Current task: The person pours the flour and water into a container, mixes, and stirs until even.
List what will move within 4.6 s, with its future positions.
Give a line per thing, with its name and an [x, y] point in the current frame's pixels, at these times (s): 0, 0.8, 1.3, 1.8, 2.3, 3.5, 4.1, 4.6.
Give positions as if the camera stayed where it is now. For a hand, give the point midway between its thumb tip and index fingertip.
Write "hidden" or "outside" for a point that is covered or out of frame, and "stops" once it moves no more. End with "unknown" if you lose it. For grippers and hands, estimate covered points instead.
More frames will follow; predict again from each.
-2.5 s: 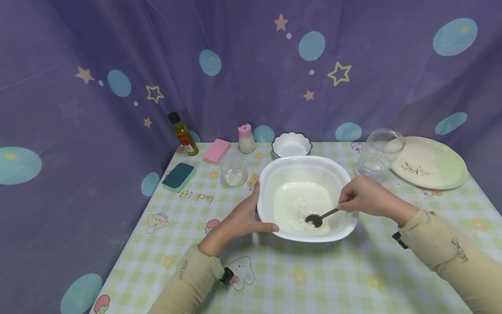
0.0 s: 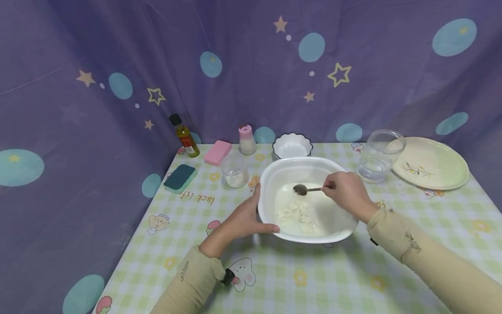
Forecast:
brown wooden spoon: [311, 189] [336, 201] [328, 214] [310, 217] [298, 210] [312, 187] [330, 189] [335, 204]
right hand: [318, 190] [342, 197] [336, 207] [319, 210] [307, 203] [318, 187] [337, 186] [343, 197]

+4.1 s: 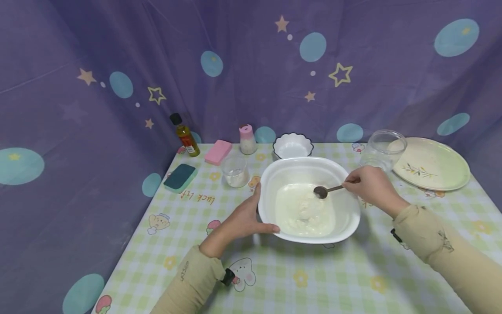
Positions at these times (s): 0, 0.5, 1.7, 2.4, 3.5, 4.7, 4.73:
brown wooden spoon: [331, 189] [335, 205] [326, 196] [308, 220] [326, 190] [300, 209] [300, 207]
right hand: [338, 186] [344, 198] [335, 195] [320, 212] [334, 190] [312, 206] [311, 205]

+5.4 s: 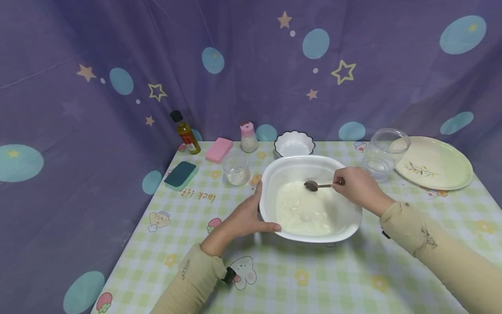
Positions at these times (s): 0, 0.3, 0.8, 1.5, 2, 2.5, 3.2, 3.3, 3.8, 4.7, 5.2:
brown wooden spoon: [322, 186] [333, 193] [324, 216] [304, 195] [324, 196] [310, 211] [316, 188] [321, 189] [337, 212] [305, 190] [327, 185]
right hand: [329, 187] [341, 191] [334, 206] [315, 195] [335, 196] [323, 208] [325, 189] [329, 188] [346, 203] [313, 192] [334, 186]

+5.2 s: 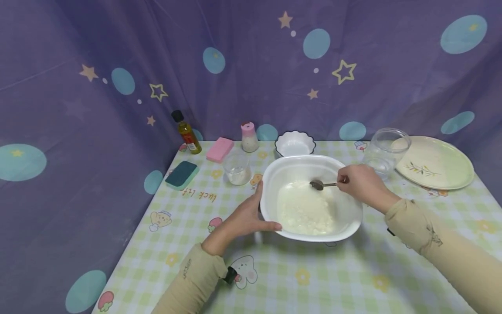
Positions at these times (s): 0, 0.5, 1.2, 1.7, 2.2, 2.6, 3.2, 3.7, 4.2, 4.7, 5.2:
brown wooden spoon: [327, 184] [337, 204] [302, 212] [304, 191] [326, 188] [338, 201] [315, 216] [301, 202] [316, 186] [335, 192] [331, 213]
right hand: [335, 186] [348, 199] [316, 209] [314, 192] [336, 189] [347, 199] [330, 210] [314, 201] [325, 187] [346, 189] [344, 205]

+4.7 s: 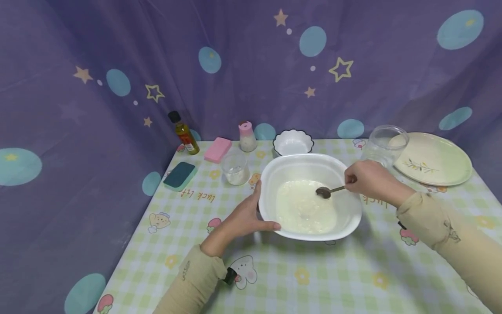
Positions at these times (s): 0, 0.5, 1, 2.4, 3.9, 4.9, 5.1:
brown wooden spoon: [333, 190] [330, 211] [301, 212] [337, 204] [306, 189] [335, 210] [333, 218]
right hand: [344, 187] [342, 204] [314, 207] [349, 198] [317, 192] [349, 204] [346, 209]

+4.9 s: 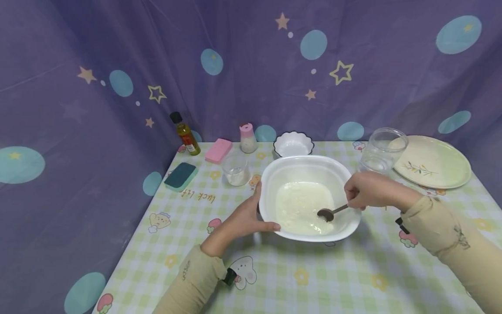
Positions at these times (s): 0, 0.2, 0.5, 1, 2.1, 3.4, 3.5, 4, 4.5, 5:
brown wooden spoon: [335, 211] [333, 219] [319, 221] [297, 208] [327, 185] [302, 215] [299, 212] [302, 194] [320, 187] [335, 194]
right hand: [348, 205] [346, 210] [333, 212] [310, 205] [337, 185] [315, 210] [312, 208] [314, 194] [329, 187] [345, 192]

